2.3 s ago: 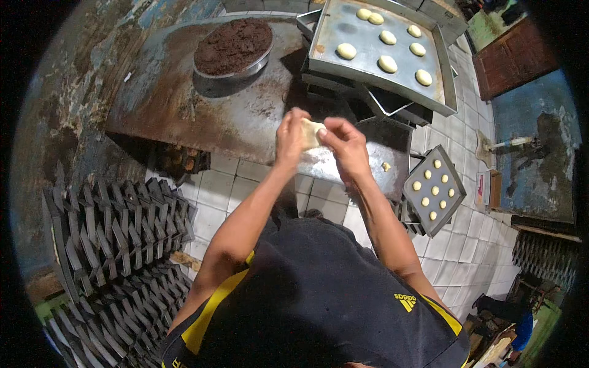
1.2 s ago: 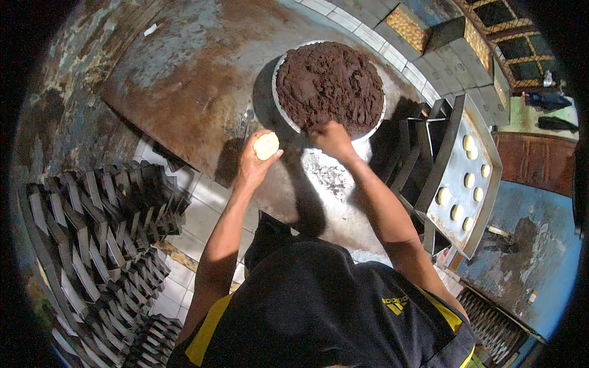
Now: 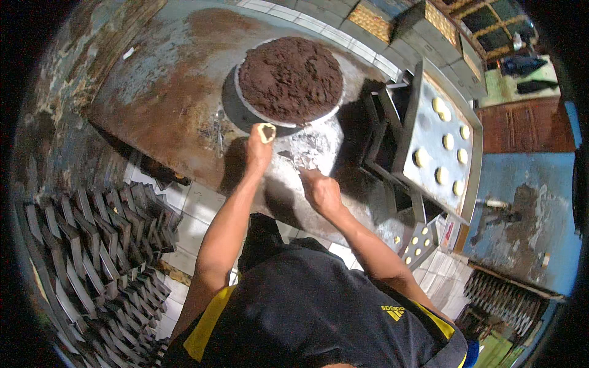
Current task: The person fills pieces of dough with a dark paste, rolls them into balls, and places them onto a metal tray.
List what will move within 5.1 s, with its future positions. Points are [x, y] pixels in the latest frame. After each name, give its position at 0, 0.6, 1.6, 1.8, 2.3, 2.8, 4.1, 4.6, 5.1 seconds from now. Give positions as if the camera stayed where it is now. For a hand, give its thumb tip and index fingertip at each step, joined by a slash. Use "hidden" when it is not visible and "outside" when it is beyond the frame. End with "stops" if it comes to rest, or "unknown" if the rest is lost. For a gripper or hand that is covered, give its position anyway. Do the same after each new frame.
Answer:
metal spoon: [289, 158] [331, 187] [331, 187] [331, 187] [331, 187] [331, 187] [331, 187] [331, 187] [299, 118]
pale dough ball: [266, 133] [363, 232] [405, 272] [401, 270] [432, 236] [428, 124] stops
pale dough ball: [445, 113] [445, 113] [445, 113] [445, 113] [445, 113] [445, 113] [403, 229] [311, 231] [251, 154]
left hand: [270, 137]/[266, 124] [366, 240]/[364, 217] [411, 268]/[407, 256] [406, 263]/[399, 258] [437, 216]/[436, 202] [412, 124]/[409, 99] [413, 227]/[408, 230] [315, 226]/[316, 216] [261, 162]/[251, 145]
right hand: [306, 181]/[301, 168] [376, 224]/[388, 206] [407, 266]/[417, 241] [424, 275]/[434, 260] [435, 221]/[420, 211] [421, 127]/[426, 116] [412, 241]/[412, 230] [320, 225]/[320, 218] [313, 133]/[307, 123]

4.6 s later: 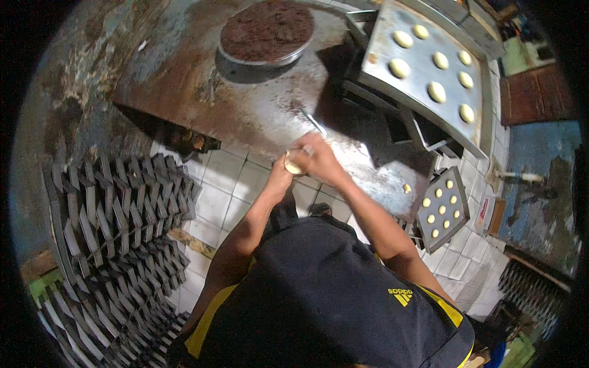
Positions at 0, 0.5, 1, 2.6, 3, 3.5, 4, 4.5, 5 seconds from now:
metal spoon: [311, 120] [273, 59] [258, 62] [314, 106] stops
pale dough ball: [294, 165] [231, 94] [243, 63] [417, 135] [429, 48] [436, 42] [441, 39] stops
pale dough ball: [420, 31] [420, 31] [420, 31] [420, 31] [420, 31] [420, 31] [423, 36] [383, 140] [282, 150]
left hand: [299, 160]/[302, 152] [240, 100]/[232, 88] [253, 65]/[238, 54] [410, 100]/[425, 106] [424, 36]/[411, 25] [337, 21]/[342, 15] [369, 32]/[373, 26] [379, 118]/[377, 134] [291, 151]/[294, 138]
right hand: [296, 151]/[296, 145] [286, 68]/[282, 63] [265, 63]/[261, 56] [402, 141]/[420, 125] [432, 38]/[423, 44] [431, 38]/[433, 32] [423, 40]/[426, 38] [380, 147]/[380, 140] [309, 118]/[312, 118]

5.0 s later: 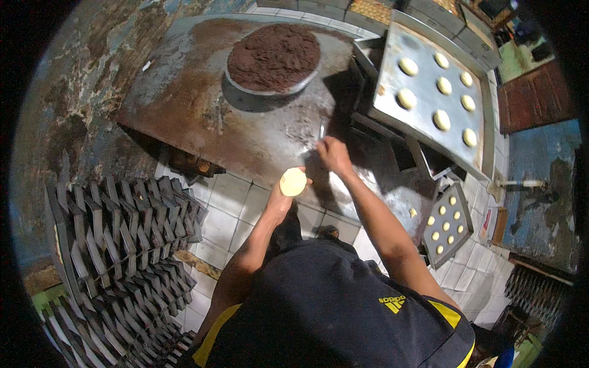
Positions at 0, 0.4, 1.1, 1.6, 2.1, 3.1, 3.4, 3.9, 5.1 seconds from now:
metal spoon: [321, 134] [298, 106] [276, 95] [294, 121] [313, 148] stops
pale dough ball: [293, 182] [240, 124] [268, 82] [310, 135] [373, 194] [416, 204] [435, 161] [417, 45] [413, 44]
left hand: [302, 182]/[304, 170] [254, 129]/[248, 117] [274, 86]/[260, 73] [322, 147]/[317, 120] [390, 203]/[390, 192] [430, 203]/[435, 184] [432, 143]/[439, 135] [361, 58]/[358, 45] [263, 155]/[250, 135]
right hand: [317, 148]/[320, 147] [308, 119]/[307, 113] [282, 109]/[278, 98] [322, 136]/[328, 111] [381, 206]/[403, 187] [435, 212]/[452, 194] [427, 162]/[425, 150] [413, 47]/[420, 38] [420, 43]/[419, 41]

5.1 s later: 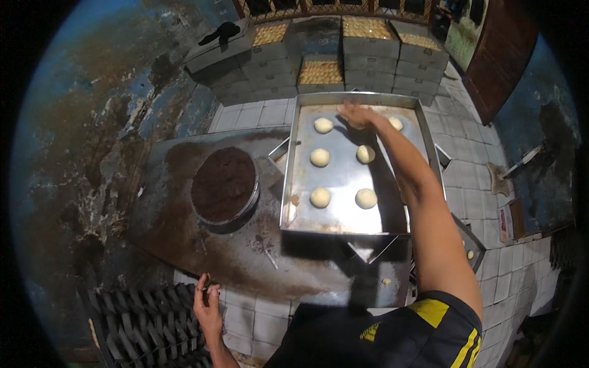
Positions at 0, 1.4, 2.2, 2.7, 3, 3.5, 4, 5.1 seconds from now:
metal spoon: [270, 258] [270, 258] [270, 258] [270, 258] [270, 258] [270, 258] [270, 258] [270, 244]
square metal baking tray: [354, 166] [365, 174] [469, 245] [450, 261] [457, 261] stops
pale dough ball: hidden hidden hidden hidden [420, 172] [405, 166] [396, 261] [213, 267]
left hand: [213, 287]/[204, 273] [300, 227]/[306, 217] [442, 295]/[436, 285] [437, 304]/[436, 299] [446, 291]/[445, 287] [325, 213]/[361, 200] [393, 247]/[397, 244] [229, 271]/[219, 258]
right hand: [336, 114]/[339, 109] outside [461, 291]/[463, 289] [445, 299]/[445, 296] [447, 268]/[445, 268] [406, 156]/[411, 161] [395, 261]/[402, 252] [267, 251]/[270, 251]

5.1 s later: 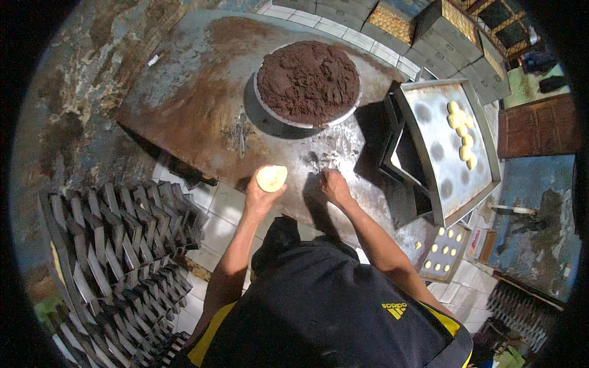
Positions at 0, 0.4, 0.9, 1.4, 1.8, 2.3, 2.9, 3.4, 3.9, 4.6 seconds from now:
metal spoon: [329, 166] [309, 128] [304, 130] [329, 192] stops
pale dough ball: [271, 178] [260, 131] [293, 117] [298, 142] [359, 185] [401, 251] [405, 251] [447, 175] [443, 164] [437, 150]
pale dough ball: [471, 162] [471, 162] [471, 162] [471, 162] [471, 162] [471, 162] [471, 162] [471, 162] [471, 162] [433, 219]
left hand: [287, 187]/[274, 166] [275, 139]/[265, 124] [301, 122]/[295, 108] [306, 157]/[304, 133] [369, 199]/[367, 179] [405, 253]/[406, 242] [413, 250]/[414, 236] [438, 175]/[434, 152] [410, 138]/[410, 121] [440, 215]/[438, 220]
right hand: [325, 173]/[327, 174] [315, 127]/[314, 127] [310, 144]/[307, 137] [334, 169]/[345, 156] [377, 204]/[396, 181] [406, 249]/[421, 230] [421, 265]/[439, 251] [441, 173]/[440, 168] [433, 146]/[433, 135] [437, 229]/[444, 223]

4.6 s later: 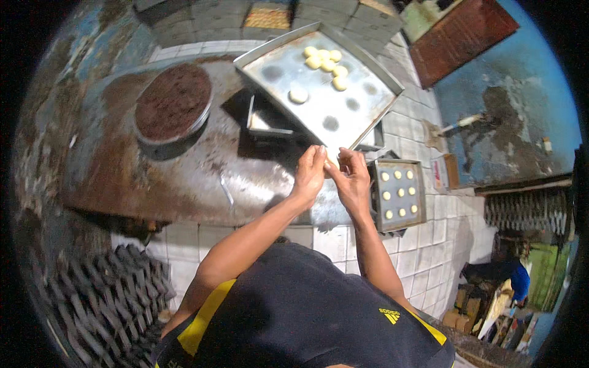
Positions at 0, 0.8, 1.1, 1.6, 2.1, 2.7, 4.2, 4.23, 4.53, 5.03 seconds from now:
metal spoon: [226, 191] [226, 174] [245, 169] [197, 134] [175, 129] [175, 130] [192, 137] stops
pale dough ball: [329, 160] [192, 208] [160, 190] [154, 160] [177, 131] [191, 141] hidden hidden [330, 124] [330, 124]
pale dough ball: [340, 83] [340, 83] [340, 83] [340, 83] [340, 83] [340, 83] [340, 83] [340, 83] [340, 83] [295, 136]
left hand: [323, 150]/[328, 156] [199, 211]/[189, 194] [167, 192]/[161, 178] [154, 159]/[148, 148] [172, 129]/[161, 121] [195, 150]/[183, 132] [279, 110]/[280, 93] [275, 108]/[277, 92] [264, 101]/[268, 88] [281, 127]/[287, 124]
right hand: [329, 164]/[336, 156] [226, 182]/[232, 180] [241, 178]/[247, 180] [199, 136]/[203, 135] [176, 140]/[173, 133] [183, 145]/[181, 124] [322, 126]/[335, 113] [321, 126]/[333, 113] [335, 106]/[333, 109] [297, 133]/[307, 127]

